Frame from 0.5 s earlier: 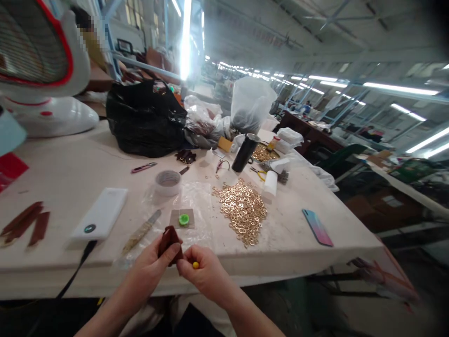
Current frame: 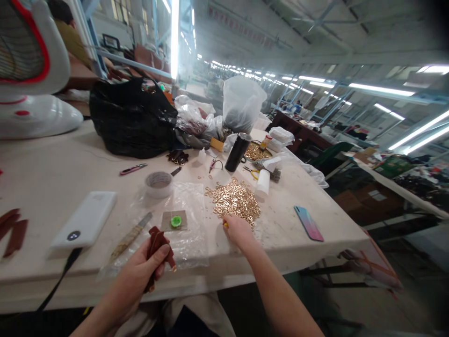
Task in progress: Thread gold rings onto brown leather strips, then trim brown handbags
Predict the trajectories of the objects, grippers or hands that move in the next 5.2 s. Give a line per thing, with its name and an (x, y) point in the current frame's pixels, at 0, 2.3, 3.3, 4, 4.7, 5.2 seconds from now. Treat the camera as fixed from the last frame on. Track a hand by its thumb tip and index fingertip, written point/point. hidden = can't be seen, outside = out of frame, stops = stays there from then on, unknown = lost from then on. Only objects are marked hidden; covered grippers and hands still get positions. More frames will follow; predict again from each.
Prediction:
yellow-handled awl: (226, 226) (188, 261) (183, 272) (189, 271) (192, 254) (189, 255)
brown leather strip: (161, 245) (157, 250) (149, 241) (152, 240) (170, 241) (183, 243)
left hand: (172, 243)/(169, 248) (165, 255)/(172, 251) (172, 248)/(166, 257) (165, 246)/(160, 262) (169, 264)/(170, 269) (170, 263)/(172, 262)
right hand: (227, 224)/(224, 224) (168, 252)/(166, 263) (175, 262)/(170, 257) (169, 268)/(162, 255) (172, 258)/(174, 249) (175, 252)/(172, 253)

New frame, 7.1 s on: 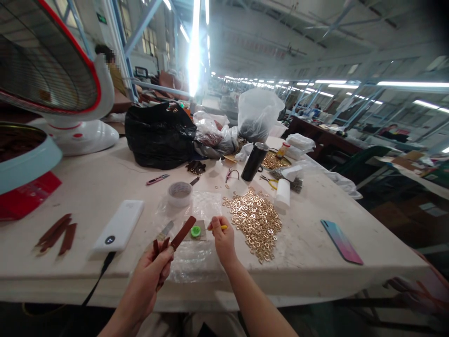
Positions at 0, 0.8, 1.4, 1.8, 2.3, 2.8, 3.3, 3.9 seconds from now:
yellow-handled awl: (222, 227) (233, 249) (198, 271) (188, 279) (176, 284) (233, 257) (240, 230) (231, 251)
brown leather strip: (182, 233) (194, 241) (198, 253) (72, 238) (80, 233) stops
brown leather strip: hidden hidden hidden hidden (134, 251) (173, 247) (177, 252) (168, 254)
brown leather strip: hidden hidden hidden hidden (136, 281) (174, 283) stops
left hand: (175, 244)/(170, 254) (184, 255)/(181, 256) (177, 273)/(171, 278) (62, 247)/(45, 255) (141, 241)/(147, 233) (189, 250)/(188, 251) (195, 258)/(189, 250) (192, 252)/(189, 256)
right hand: (215, 217)/(212, 228) (223, 236)/(214, 243) (175, 275)/(178, 275) (165, 276)/(175, 280) (156, 285)/(156, 287) (225, 257)/(225, 252) (242, 229)/(239, 229) (211, 251)/(216, 251)

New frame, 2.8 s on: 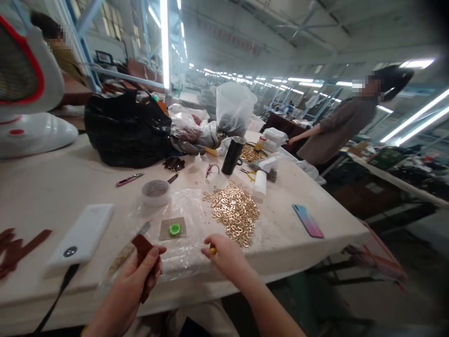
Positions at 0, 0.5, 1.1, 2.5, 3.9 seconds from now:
yellow-handled awl: (213, 250) (220, 223) (207, 244) (189, 268) (187, 275)
brown leather strip: (145, 249) (150, 254) (137, 258) hidden (142, 276)
small gold ring: hidden hidden (191, 244) (171, 257) (172, 267)
left hand: (162, 250)/(164, 252) (168, 257)/(165, 250) (164, 251)/(163, 256) unknown
right hand: (204, 251)/(205, 246) (222, 222)/(219, 223) (187, 247)/(193, 247) (173, 260)/(173, 266) (169, 274)/(177, 291)

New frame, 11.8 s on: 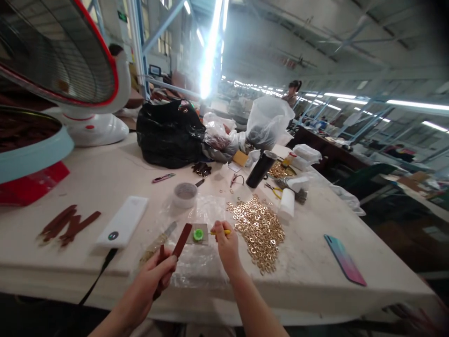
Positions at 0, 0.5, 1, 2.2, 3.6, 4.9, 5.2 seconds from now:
yellow-handled awl: (224, 232) (222, 233) (224, 232) (231, 262) (196, 282) (239, 253) (232, 262)
brown leather strip: (182, 241) (184, 243) (186, 241) (202, 250) hidden (87, 225) (87, 225)
brown leather strip: (161, 261) (164, 260) (165, 261) (178, 266) hidden (199, 266) (189, 292)
small gold ring: hidden hidden hidden hidden hidden (224, 250) (214, 257)
left hand: (178, 255)/(171, 262) (181, 255)/(174, 263) (185, 254)/(176, 265) (196, 270)/(188, 274) unknown
right hand: (217, 221)/(214, 234) (216, 223)/(213, 234) (218, 222)/(214, 234) (221, 249)/(213, 255) (177, 286)/(175, 280) (225, 252)/(226, 252) (219, 258)/(218, 257)

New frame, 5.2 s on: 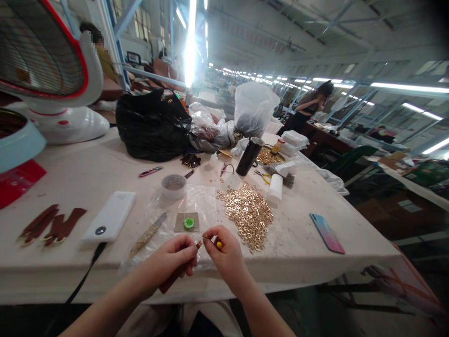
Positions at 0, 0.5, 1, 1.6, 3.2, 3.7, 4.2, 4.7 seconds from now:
yellow-handled awl: (219, 244) (220, 259) (216, 257) (213, 261) hidden hidden (208, 272) (206, 259)
brown leather strip: (176, 273) (174, 283) (172, 286) (174, 265) hidden hidden (170, 270) (165, 249)
small gold ring: (201, 242) (197, 248) (195, 251) (190, 261) hidden hidden (191, 266) (188, 254)
left hand: (201, 248)/(193, 257) (199, 253)/(191, 262) (198, 257)/(189, 265) (190, 264)/(185, 269) unknown
right hand: (206, 242)/(205, 241) (205, 251)/(195, 249) (195, 256)/(196, 253) (194, 263)/(194, 263) unknown

